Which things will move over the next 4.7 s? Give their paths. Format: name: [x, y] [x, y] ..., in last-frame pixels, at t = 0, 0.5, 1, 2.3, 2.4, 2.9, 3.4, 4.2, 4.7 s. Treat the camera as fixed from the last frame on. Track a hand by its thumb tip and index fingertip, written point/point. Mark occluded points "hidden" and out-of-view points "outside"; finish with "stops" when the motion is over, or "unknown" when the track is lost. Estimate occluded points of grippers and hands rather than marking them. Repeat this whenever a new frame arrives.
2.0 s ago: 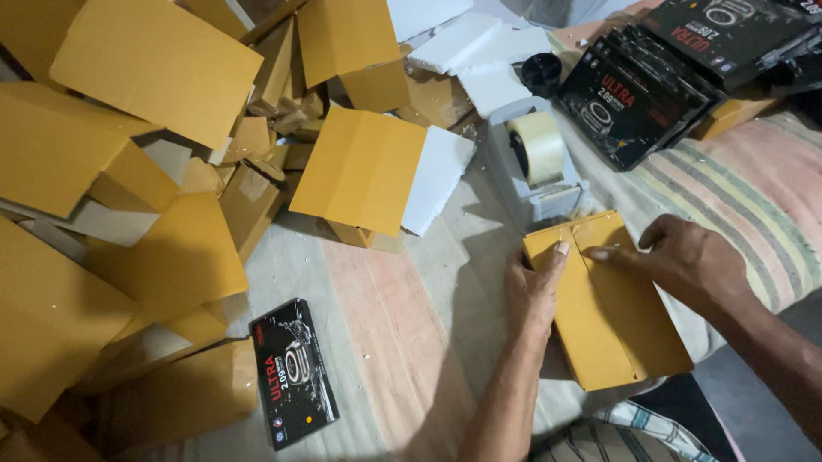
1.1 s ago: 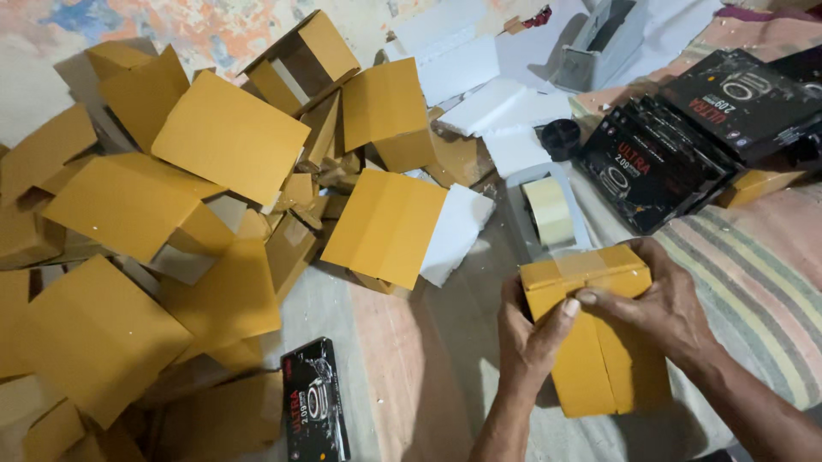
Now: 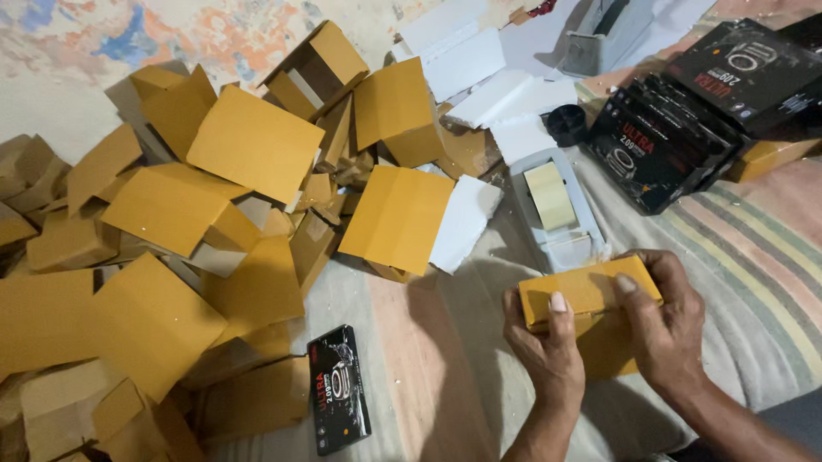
yellow cardboard box with taped seam: [593, 312] [615, 353] [621, 372] [624, 351] [624, 351] [622, 350] [619, 346] stops
left hand: [557, 295]/[547, 295] [578, 395]/[575, 363] [564, 339]/[570, 314] [548, 304]/[552, 285] [550, 304]/[552, 285] [546, 306]/[547, 287] [545, 303]/[546, 284] [545, 301]/[549, 281] [553, 306]/[545, 277]
right hand: [627, 280]/[626, 265] [717, 350]/[662, 359] [657, 356]/[664, 342] [642, 319]/[649, 285] [643, 319]/[648, 284] [640, 318]/[640, 281] [647, 323]/[641, 281] stops

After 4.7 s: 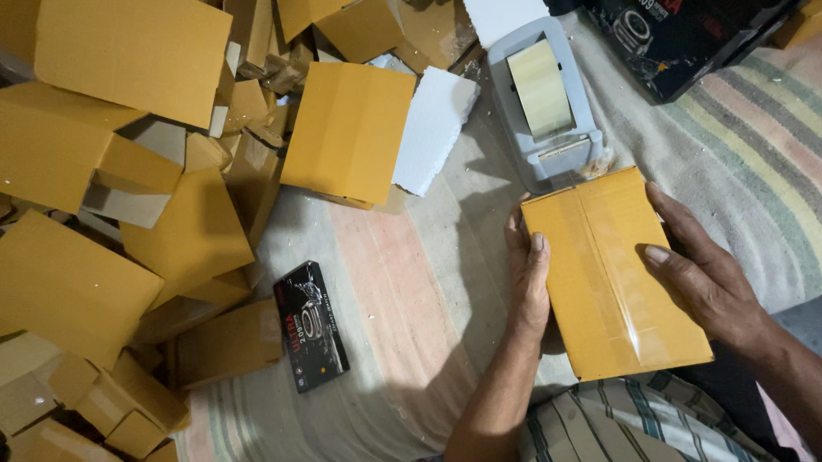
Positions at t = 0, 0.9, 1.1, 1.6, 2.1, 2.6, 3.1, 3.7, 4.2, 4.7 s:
yellow cardboard box with taped seam: [614, 275] [615, 268] [620, 275] [616, 268] [608, 261] [624, 273] [608, 284] [612, 280] [616, 300] [620, 288]
left hand: [538, 239]/[530, 200] [556, 244]/[535, 200] [554, 247]/[535, 202] [555, 236]/[541, 199] [553, 237]/[540, 204] [556, 238]/[541, 202] [567, 191]/[545, 198] [571, 197]/[555, 186] [598, 261]/[545, 220] [566, 198]/[555, 202]
right hand: [656, 255]/[652, 195] [534, 305]/[565, 201] [544, 323]/[576, 214] [624, 453]/[637, 336] [564, 363]/[591, 255] [602, 197]/[610, 168] [586, 180]/[603, 183] [601, 185]/[633, 159] [622, 223]/[641, 194] [618, 195]/[639, 170]

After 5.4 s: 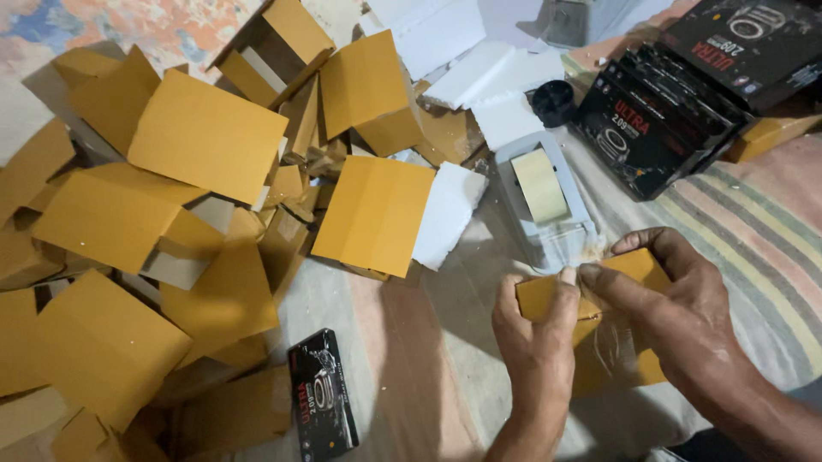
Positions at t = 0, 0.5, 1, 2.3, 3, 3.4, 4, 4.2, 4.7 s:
yellow cardboard box with taped seam: [601, 321] [618, 332] [627, 343] [616, 326] [629, 332] [635, 342] [627, 338] [630, 339] [634, 338]
left hand: [568, 278]/[555, 289] [592, 320]/[568, 312] [582, 318]/[568, 313] [551, 312]/[527, 278] [542, 276]/[543, 273] [539, 283]/[541, 272] [532, 284]/[533, 267] [534, 282]/[535, 265] [538, 280]/[538, 263]
right hand: [598, 275]/[618, 258] [673, 309]/[668, 275] [671, 307]/[662, 303] [647, 302]/[630, 282] [631, 269]/[641, 256] [641, 278]/[644, 262] [640, 280]/[616, 266] [639, 278]/[619, 270] [647, 280]/[644, 263]

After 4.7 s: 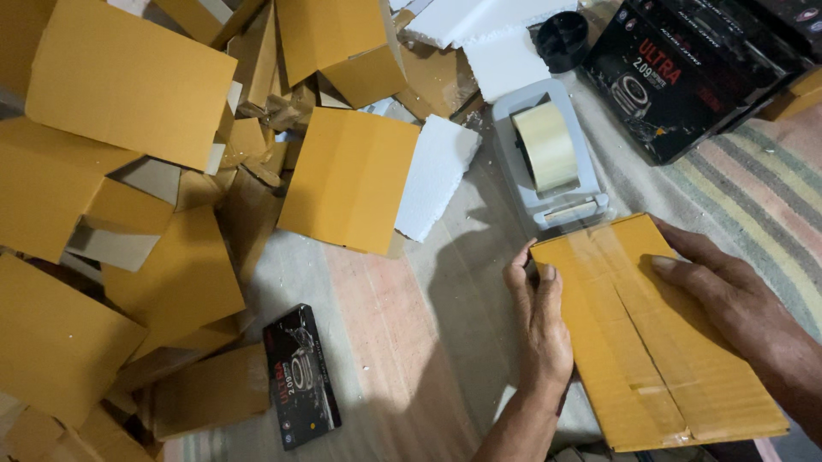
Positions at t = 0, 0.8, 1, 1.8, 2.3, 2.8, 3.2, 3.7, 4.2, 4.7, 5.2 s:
yellow cardboard box with taped seam: [646, 335] [637, 326] [618, 320] [611, 331] [607, 322] [614, 322] [616, 324] [617, 325] [618, 320] [624, 349] [631, 374]
left hand: [542, 270]/[540, 246] [553, 269]/[535, 244] [558, 278]/[553, 253] [549, 291]/[544, 266] [551, 292]/[546, 261] [555, 287]/[550, 269] [556, 293]/[552, 271] [551, 291]/[546, 266] [560, 288]/[548, 264] [571, 262]/[554, 252] [578, 283]/[564, 272]
right hand: [666, 266]/[659, 242] [654, 260]/[652, 231] [651, 271]/[641, 223] [550, 396]/[583, 287] [554, 401]/[582, 293] outside/[633, 388] outside/[680, 399] [572, 444]/[554, 359] [591, 249]/[619, 230] [589, 264]/[624, 248] [594, 284]/[623, 279]

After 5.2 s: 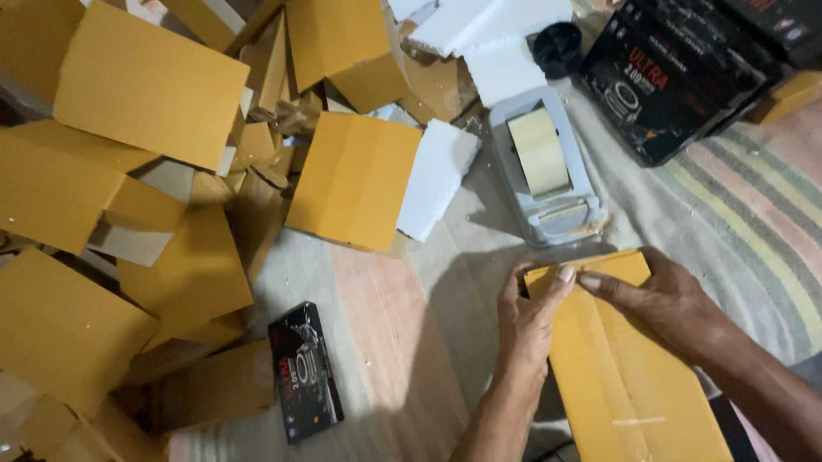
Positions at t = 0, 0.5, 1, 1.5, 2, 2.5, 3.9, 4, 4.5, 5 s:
yellow cardboard box with taped seam: [620, 362] [628, 362] [634, 366] [629, 375] [635, 375] [628, 372] [620, 374] [621, 384] [641, 423] [651, 432]
left hand: [569, 274]/[557, 266] [573, 220]/[578, 233] [576, 222]/[582, 223] [588, 222]/[592, 239] [585, 218]/[596, 226] [585, 224]/[595, 229] [618, 367]/[618, 332] [619, 368]/[620, 335] [644, 419]/[628, 353] [659, 448]/[636, 393]
right hand: [585, 277]/[614, 273] [587, 275]/[616, 265] [593, 279]/[634, 278] [591, 287]/[624, 289] [592, 285]/[634, 286] [591, 290]/[631, 278] [599, 398]/[633, 315] [601, 407]/[636, 324] [619, 451]/[666, 369] outside/[706, 407]

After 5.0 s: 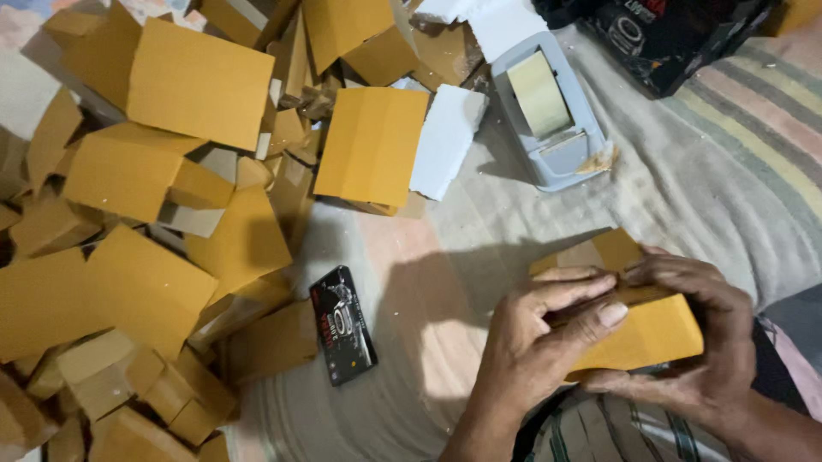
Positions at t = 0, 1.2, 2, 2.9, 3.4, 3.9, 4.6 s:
yellow cardboard box with taped seam: [616, 308] [580, 307] [530, 278] [528, 266] [528, 265] [538, 265] [527, 271]
left hand: [615, 312]/[608, 282] [649, 389]/[578, 301] [427, 318]/[418, 274] [463, 286]/[456, 270] [464, 283]/[459, 265] [455, 285]/[452, 266] [462, 278]/[452, 264]
right hand: [592, 371]/[665, 280] [635, 373]/[640, 289] [534, 362]/[522, 279] [523, 308]/[540, 232] [517, 290]/[507, 224] [467, 280]/[464, 225] [534, 251]/[535, 222]

